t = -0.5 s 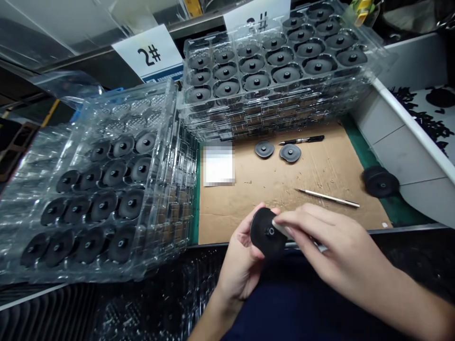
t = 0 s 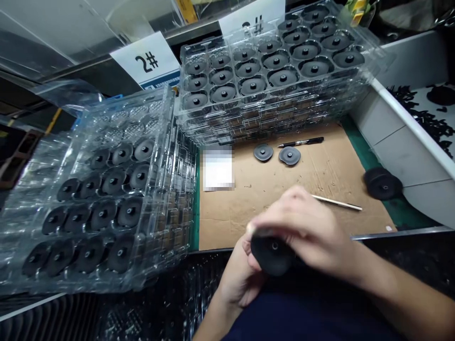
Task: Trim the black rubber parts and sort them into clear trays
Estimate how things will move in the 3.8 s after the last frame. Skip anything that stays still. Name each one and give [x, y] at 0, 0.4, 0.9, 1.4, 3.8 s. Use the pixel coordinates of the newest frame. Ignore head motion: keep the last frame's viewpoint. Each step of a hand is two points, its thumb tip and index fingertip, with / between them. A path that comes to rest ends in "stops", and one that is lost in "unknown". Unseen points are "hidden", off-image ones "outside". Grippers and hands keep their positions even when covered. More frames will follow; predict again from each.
black rubber disc: [272, 249] [260, 234] [254, 221] [247, 216] [256, 238]
cream wedge-shaped sponge: [251, 229] [282, 219] [283, 215] [283, 215] [249, 234]
left hand: [265, 263]/[275, 220] [246, 246]/[260, 209] [249, 234]/[252, 200] [243, 231]/[240, 198] [265, 245]/[266, 221]
right hand: [280, 230]/[260, 228] [286, 214]/[278, 208] unknown

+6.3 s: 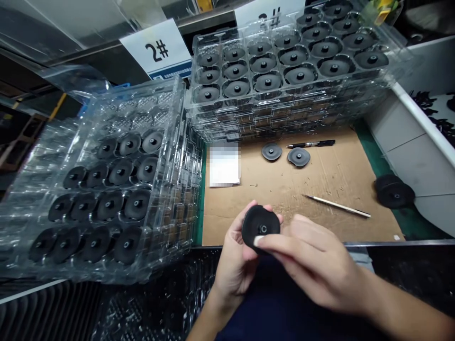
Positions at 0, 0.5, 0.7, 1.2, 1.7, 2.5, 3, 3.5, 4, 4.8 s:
black rubber disc: [261, 228] [268, 238] [271, 236] [269, 232] [267, 229] [255, 219] [249, 226] [246, 231] [268, 231] [229, 184]
cream wedge-shaped sponge: [259, 242] [294, 208] [299, 228] [273, 226] [264, 201] [278, 204] [284, 205] [269, 208] stops
left hand: [259, 250]/[257, 204] [256, 254]/[267, 212] [257, 250]/[270, 210] unknown
right hand: [279, 252]/[260, 240] [299, 208]/[288, 198] [302, 223]/[293, 218] [284, 227]/[263, 226] [285, 206]/[266, 205] [263, 239]/[243, 226] [287, 206]/[276, 195] [277, 213]/[269, 204] [290, 224]/[282, 208] [260, 192]/[259, 204]

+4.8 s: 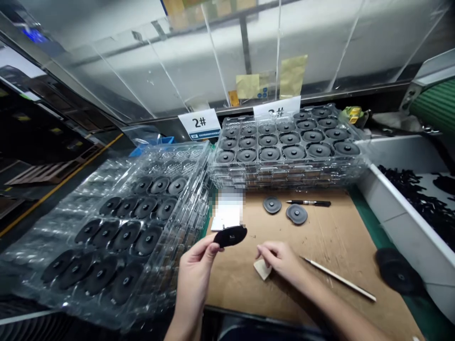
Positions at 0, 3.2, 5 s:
black rubber disc: [230, 236] hidden [282, 131]
black rubber disc: hidden [275, 316] [266, 297]
cream wedge-shaped sponge: [262, 269] [262, 269] [247, 296]
left hand: [219, 245]/[224, 239] outside/[252, 279] [269, 340]/[270, 278]
right hand: [257, 247]/[257, 260] outside/[258, 292] outside/[254, 319]

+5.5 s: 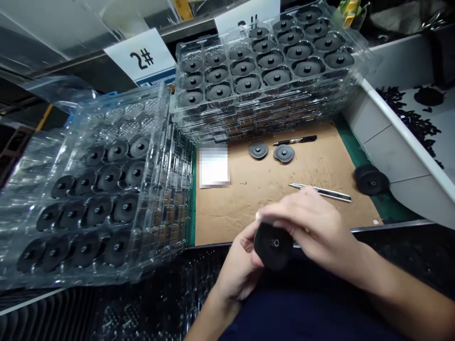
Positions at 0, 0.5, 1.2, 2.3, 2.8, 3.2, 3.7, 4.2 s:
black rubber disc: [274, 244] [253, 240] [245, 221] [251, 242] [259, 241] [250, 234] [239, 227] [243, 228]
cream wedge-shaped sponge: [259, 216] [245, 222] [226, 230] [292, 232] [249, 226] [265, 224] [276, 223] [251, 215]
left hand: [270, 258]/[275, 217] [254, 243]/[259, 208] [239, 238]/[243, 204] [228, 257]/[255, 211] [247, 252]/[266, 218] unknown
right hand: [277, 233]/[255, 229] [261, 222]/[241, 216] [252, 238]/[234, 227] [295, 224]/[287, 219] [269, 236]/[247, 234] [264, 222]/[245, 223] [280, 217]/[272, 213] [258, 216]/[242, 213]

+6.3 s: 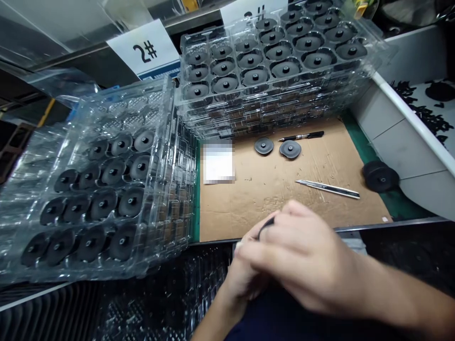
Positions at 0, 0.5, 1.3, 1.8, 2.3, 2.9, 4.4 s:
black rubber disc: [267, 230] [267, 225] [263, 222] [265, 224] [269, 220] [260, 219] [236, 24]
cream wedge-shaped sponge: [238, 247] [294, 210] [311, 204] [275, 202] [277, 205] stops
slim metal utility knife: [329, 189] [329, 189] [329, 189] [329, 189] [323, 191] [300, 196] hidden
left hand: [265, 247]/[278, 220] [250, 231]/[264, 204] [251, 235]/[256, 198] [241, 222]/[264, 199] [281, 239]/[237, 209] [275, 237]/[235, 196] [235, 9]/[229, 15]
right hand: [269, 245]/[250, 238] [294, 209]/[285, 204] [311, 202]/[299, 195] [279, 208]/[269, 201] [309, 190]/[309, 188] [295, 198]/[289, 190] unknown

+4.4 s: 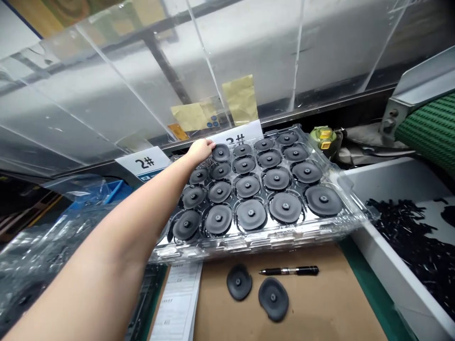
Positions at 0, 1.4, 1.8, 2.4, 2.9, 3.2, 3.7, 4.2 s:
black rubber disc: [220, 152] [222, 164] stops

